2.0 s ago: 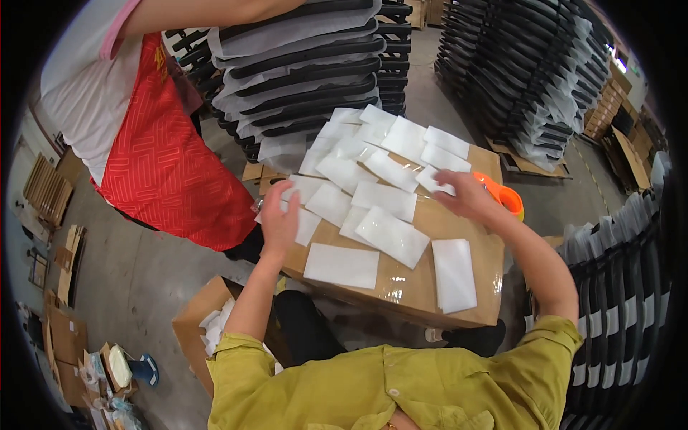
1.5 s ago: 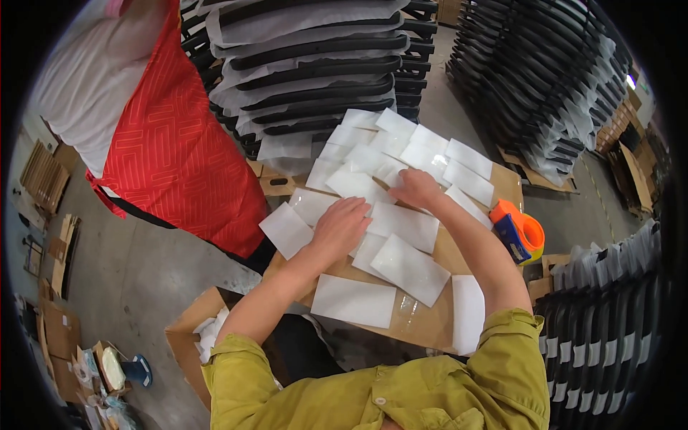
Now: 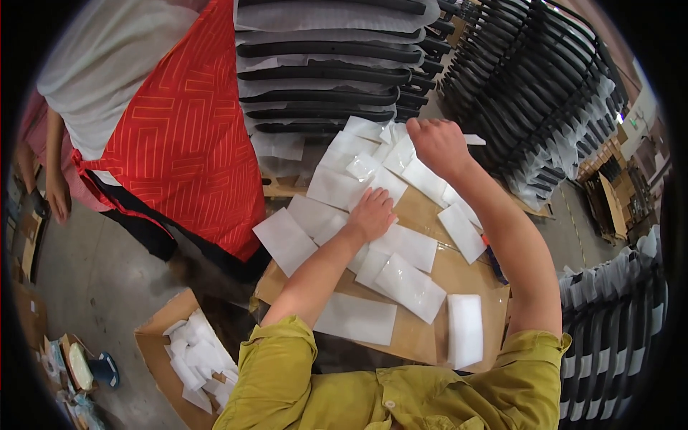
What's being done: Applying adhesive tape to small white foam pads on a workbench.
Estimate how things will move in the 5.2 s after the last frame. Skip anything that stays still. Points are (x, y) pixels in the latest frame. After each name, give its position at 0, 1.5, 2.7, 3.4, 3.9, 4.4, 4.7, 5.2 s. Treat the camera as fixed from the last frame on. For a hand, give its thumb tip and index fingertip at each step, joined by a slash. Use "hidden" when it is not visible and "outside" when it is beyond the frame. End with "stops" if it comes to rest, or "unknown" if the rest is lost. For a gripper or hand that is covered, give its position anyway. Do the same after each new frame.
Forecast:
white foam pad: (457, 140) (529, 122) (493, 267) (494, 268) (494, 268) (481, 269) (514, 279) (510, 344)
white foam pad: (406, 247) (406, 247) (405, 235) (410, 235) (415, 237) (426, 247) stops
left hand: (393, 217)/(390, 202) (388, 215)/(388, 205) (387, 184)/(382, 181) (372, 167)/(372, 169) (379, 225)/(378, 221) (429, 261)/(429, 253) (443, 291)/(437, 283) (496, 336)/(490, 273)
right hand: (421, 137)/(420, 133) (517, 87)/(523, 89) (476, 285)/(482, 276) (397, 244)/(397, 236) (425, 237)/(425, 226) (483, 262)/(482, 245) (519, 268)/(514, 255) (517, 331)/(514, 323)

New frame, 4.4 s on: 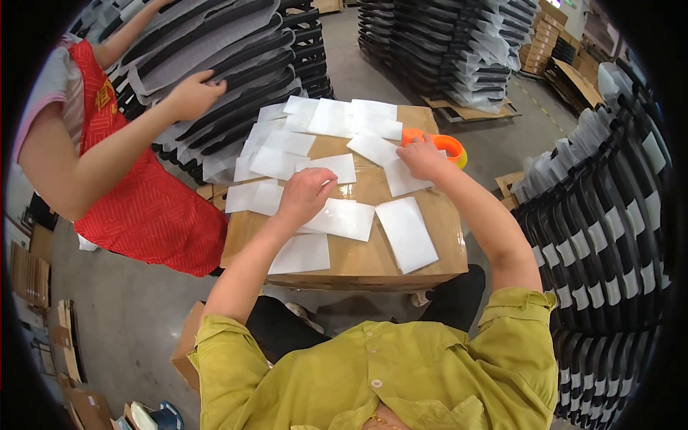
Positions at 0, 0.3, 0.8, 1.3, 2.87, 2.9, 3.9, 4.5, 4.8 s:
white foam pad: (411, 175) (414, 162) (437, 224) (429, 239) (391, 292) (388, 293) (355, 316) (336, 234) (323, 221)
strip of clear tape: hidden hidden (386, 220) (377, 216) (422, 238) (426, 229) (436, 238) (412, 276) (407, 295)
left hand: (332, 184)/(332, 178) (350, 202)/(348, 199) (381, 213)/(361, 162) (378, 202)/(373, 189) (400, 248)/(401, 240) (400, 249)/(401, 241) (387, 273)/(387, 273) (362, 225)/(356, 220) (355, 227)/(350, 226)
right hand: (413, 169)/(405, 154) (418, 150)/(410, 142) (442, 209)/(438, 203) (435, 225)/(433, 220) (455, 232)/(449, 232) (457, 228)/(454, 231) (492, 207)/(494, 214) (470, 310)/(466, 306) (460, 342)/(464, 335)

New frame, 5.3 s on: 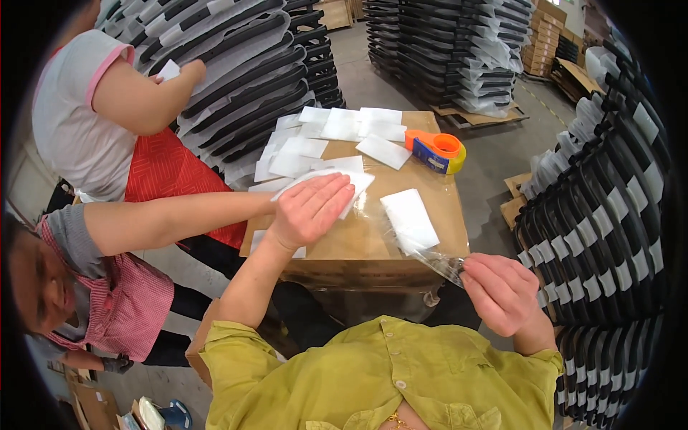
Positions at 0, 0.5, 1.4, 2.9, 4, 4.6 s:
white foam pad: (328, 188) (361, 258) (348, 288) (365, 310) (408, 260) (413, 250)
strip of clear tape: (421, 254) (465, 188) (431, 240) (413, 269) (443, 240) (439, 219)
left hand: (342, 196)/(343, 186) (382, 250)/(386, 243) (385, 261)/(385, 263) (401, 284)/(403, 283) (394, 259)/(391, 240) (431, 244)/(423, 235)
right hand: (472, 278)/(477, 279) (499, 174)/(501, 181) (483, 201)/(487, 202) (465, 221)/(470, 211) (459, 235)/(447, 235) (452, 226)/(443, 221)

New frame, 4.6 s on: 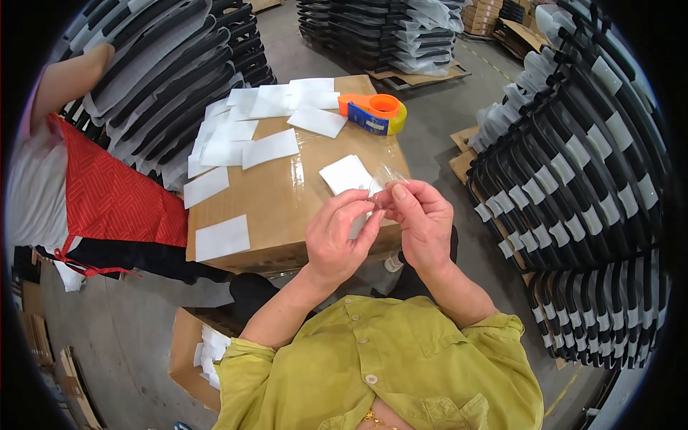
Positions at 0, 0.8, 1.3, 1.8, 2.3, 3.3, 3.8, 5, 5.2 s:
white foam pad: (360, 224) (373, 222) (399, 237) (309, 256) (290, 272) (295, 295) (299, 309) (330, 300) (318, 250)
strip of clear tape: (385, 185) (418, 173) (405, 176) (374, 213) (360, 256) (351, 252) (366, 270) (385, 264) (372, 264)
left hand: (379, 213)/(369, 205) (312, 181)/(323, 184) (387, 206)/(366, 159) (349, 218)/(350, 172) (344, 253)/(365, 214) (329, 259)/(337, 239) (342, 278)/(351, 239) (349, 293)/(358, 227) (324, 256)/(351, 233)
right hand: (401, 190)/(390, 186) (438, 162)/(429, 164) (416, 169)/(407, 169) (416, 229)/(398, 223) (372, 252)/(362, 247) (363, 224)/(364, 229) (366, 257)/(372, 264) (404, 249)/(406, 248) (409, 266)/(414, 257)

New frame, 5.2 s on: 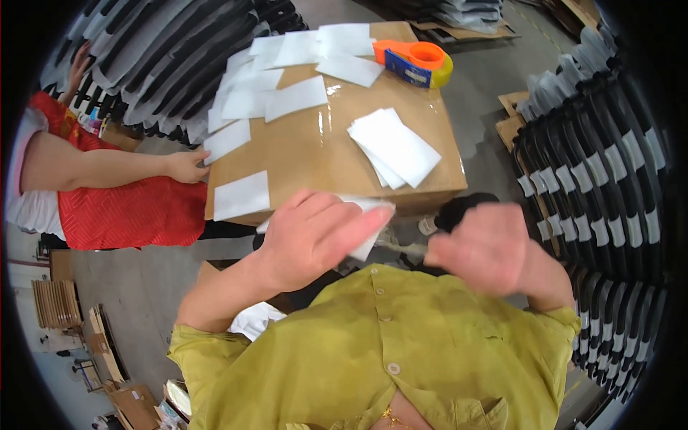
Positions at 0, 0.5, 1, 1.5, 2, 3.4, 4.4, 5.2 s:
white foam pad: (339, 224) (316, 206) (345, 284) (309, 286) (301, 300) (325, 314) (349, 318) (353, 293)
strip of clear tape: (400, 247) (394, 240) (396, 253) (379, 264) (371, 276) (372, 295) (377, 300) (402, 263)
left hand: (346, 229)/(379, 209) (280, 214)/(284, 209) (367, 292)/(393, 224) (353, 280)/(373, 227) (348, 296)/(372, 243) (362, 293)/(371, 243) (374, 280)/(379, 228) (371, 251)/(376, 206)
right hand: (443, 254)/(451, 245) (434, 256)/(431, 252) (402, 242)/(408, 242) (397, 256)/(401, 265) (413, 286)/(382, 262) (389, 290)/(384, 289) (386, 287)/(397, 290) (408, 249)/(416, 258)

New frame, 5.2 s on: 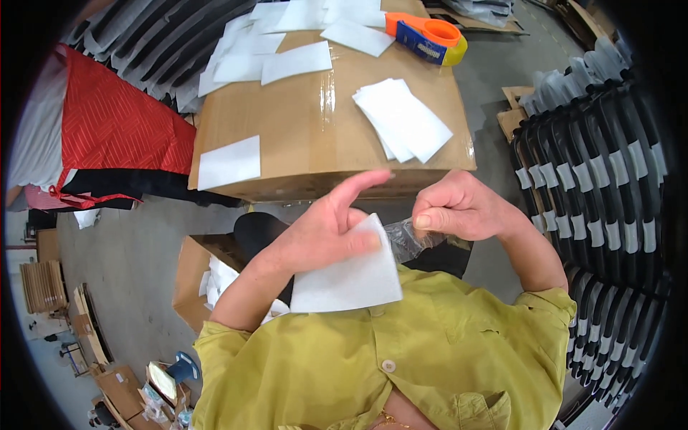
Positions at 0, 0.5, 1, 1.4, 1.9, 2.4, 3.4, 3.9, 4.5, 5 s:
white foam pad: (347, 271) (284, 260) (289, 260) (283, 124) (337, 104) (325, 110) stops
strip of clear tape: (409, 239) (390, 217) (347, 225) (336, 180) (375, 182) (524, 187) (469, 195) (422, 203) (421, 223) hidden
left hand: (376, 222)/(380, 173) (310, 260)/(318, 184) (318, 264)/(327, 180) (301, 194)/(243, 136) (270, 158)/(238, 131) (300, 123)/(281, 100) (348, 96)/(395, 111) (413, 133)/(438, 139) (420, 156)/(441, 148) (384, 120)/(411, 114)
right hand: (419, 222)/(424, 234) (446, 219)/(437, 213) (373, 194)/(363, 180) (341, 175)/(345, 168) (408, 147)/(410, 143) (543, 171)/(542, 171) (393, 185)/(375, 171) (465, 155)/(478, 119) (449, 150)/(457, 146) (387, 181)/(383, 163)

